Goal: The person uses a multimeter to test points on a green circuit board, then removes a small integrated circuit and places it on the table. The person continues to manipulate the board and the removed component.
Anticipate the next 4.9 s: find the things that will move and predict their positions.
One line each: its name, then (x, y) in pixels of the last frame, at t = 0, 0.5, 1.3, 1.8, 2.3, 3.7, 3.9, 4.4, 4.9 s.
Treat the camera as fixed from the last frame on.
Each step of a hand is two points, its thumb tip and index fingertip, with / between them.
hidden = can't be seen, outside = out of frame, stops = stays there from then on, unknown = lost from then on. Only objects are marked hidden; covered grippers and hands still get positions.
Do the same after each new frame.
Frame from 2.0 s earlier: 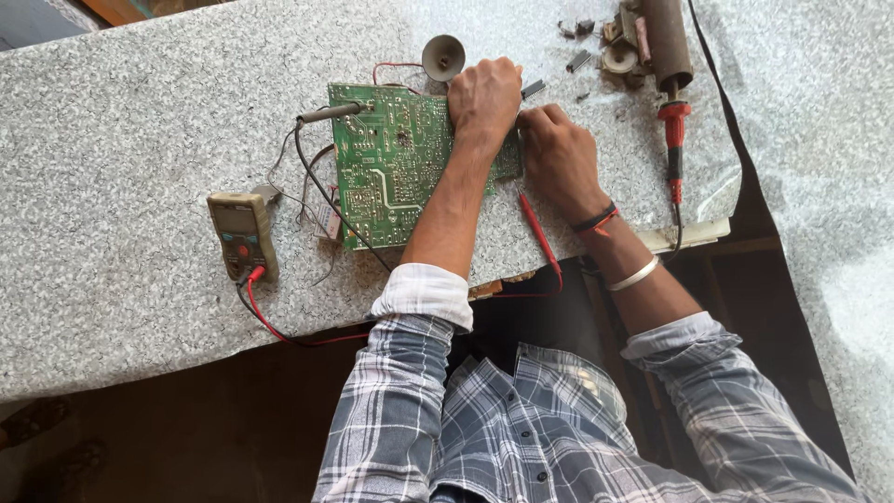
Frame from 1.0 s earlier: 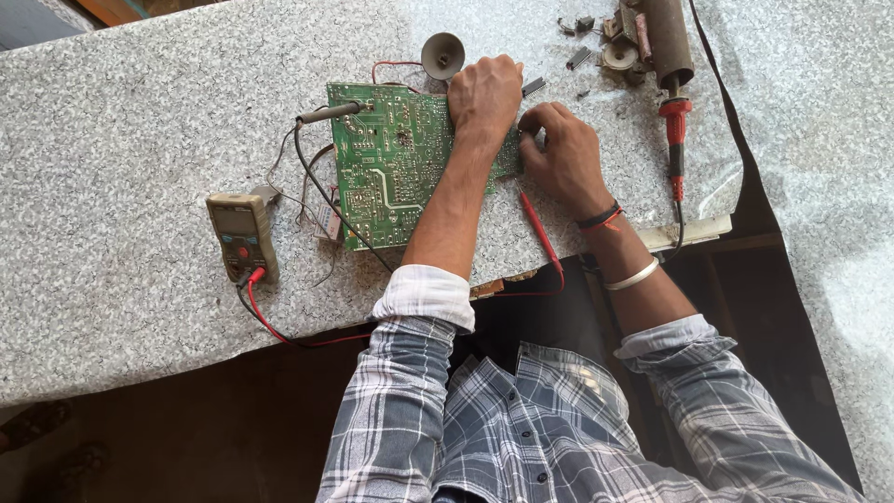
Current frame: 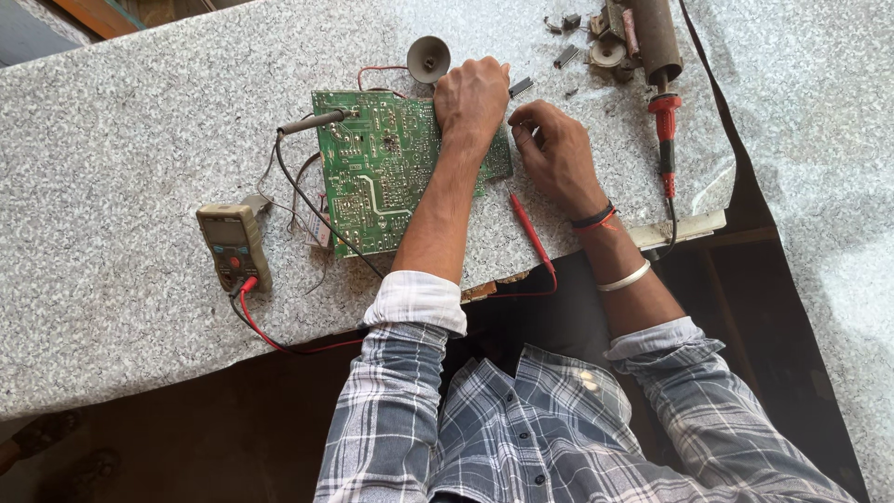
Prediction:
green circuit board: (402, 172) (402, 172) (397, 173) (381, 179) (382, 182) (392, 177) (392, 176) (396, 174) (403, 172)
left hand: (507, 67)/(487, 91) (507, 66)/(488, 91) (494, 77)/(479, 97) (493, 75)/(473, 94) (525, 105)/(483, 98) (520, 107)/(520, 99) (519, 105)/(526, 94) (519, 108)/(524, 95) (521, 114)/(529, 94)
right hand: (516, 129)/(515, 119) (516, 134)/(513, 123) (513, 136)/(511, 120) (509, 139)/(506, 122) (506, 139)/(502, 129) (520, 138)/(518, 108) (517, 135)/(519, 106) (522, 138)/(521, 110) (524, 137)/(516, 93)

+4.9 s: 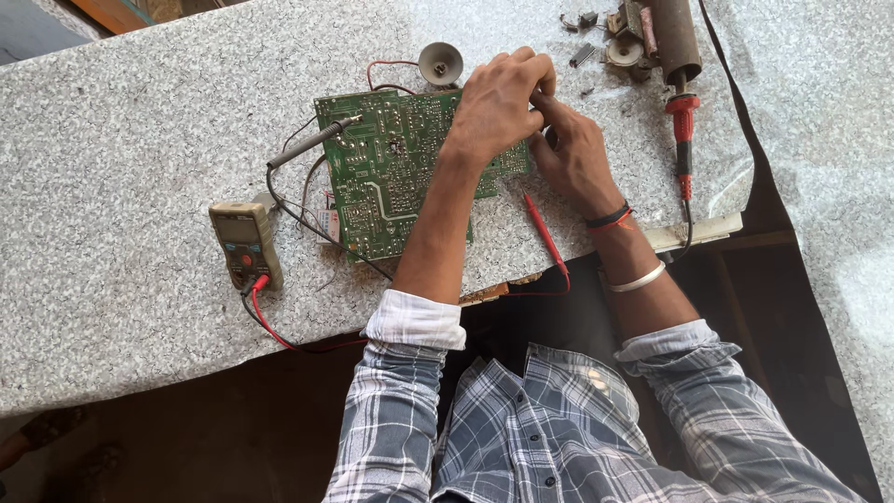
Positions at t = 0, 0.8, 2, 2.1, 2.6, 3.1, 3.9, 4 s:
green circuit board: (412, 170) (408, 172) (406, 172) (406, 173) (406, 173) (405, 173) (363, 168) (362, 168)
left hand: (533, 113)/(541, 92) (535, 104)/(533, 91) (538, 105)/(540, 91) (538, 105)/(540, 92) (541, 104)/(546, 87) (541, 105)/(544, 86) (490, 101)/(464, 86) (486, 104)/(457, 91)
right hand: (535, 136)/(529, 91) (530, 134)/(531, 93) (531, 135)/(532, 82) (531, 135)/(533, 83) (530, 136)/(533, 81) (530, 136)/(533, 81) (493, 141)/(503, 82) (489, 140)/(501, 81)

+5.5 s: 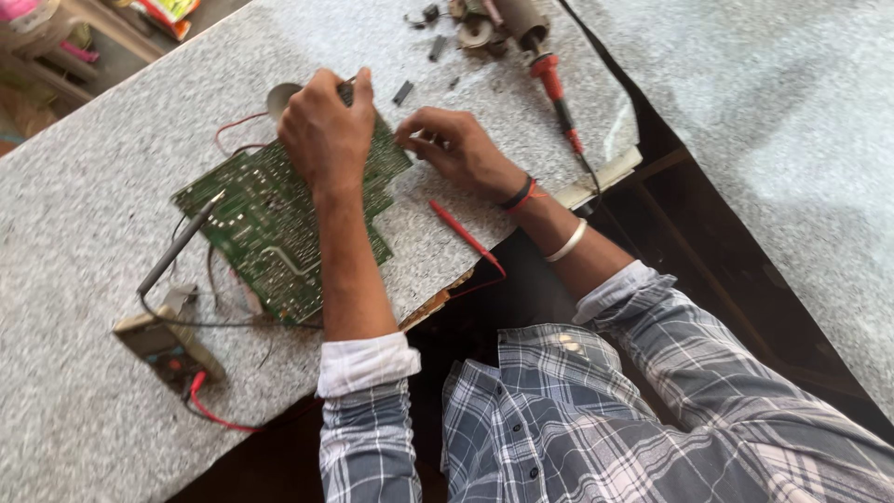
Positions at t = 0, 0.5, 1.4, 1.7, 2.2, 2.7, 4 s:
green circuit board: (291, 217) (310, 211) (320, 208) (321, 207) (320, 208) stops
left hand: (364, 73)/(343, 98) (362, 52)/(356, 80) (373, 58)/(366, 88) (372, 61)/(365, 84) (387, 66)/(370, 91) (386, 71)/(366, 91) (389, 88)/(363, 88)
right hand: (408, 146)/(401, 138) (421, 129)/(415, 123) (396, 85)/(393, 75) (395, 78)/(394, 56) (395, 74)/(402, 62) (395, 73)/(402, 64) (396, 82)/(383, 78)

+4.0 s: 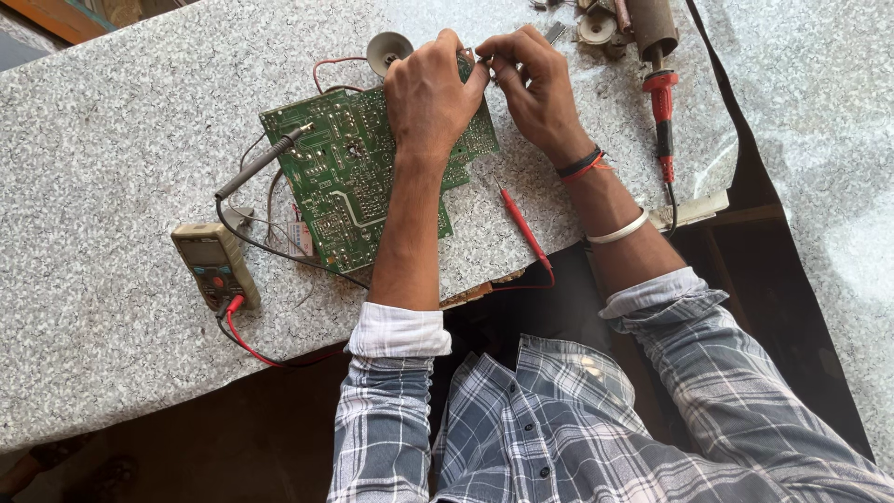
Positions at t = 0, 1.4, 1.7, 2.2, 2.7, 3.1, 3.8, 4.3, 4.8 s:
green circuit board: (374, 170) (373, 170) (373, 170) (373, 170) (372, 171) (369, 171) (354, 175) (355, 172) (364, 170)
left hand: (482, 64)/(456, 59) (486, 63)/(456, 62) (486, 59)/(457, 62) (486, 52)/(456, 66) (490, 64)/(454, 62) (485, 55)/(450, 67) stops

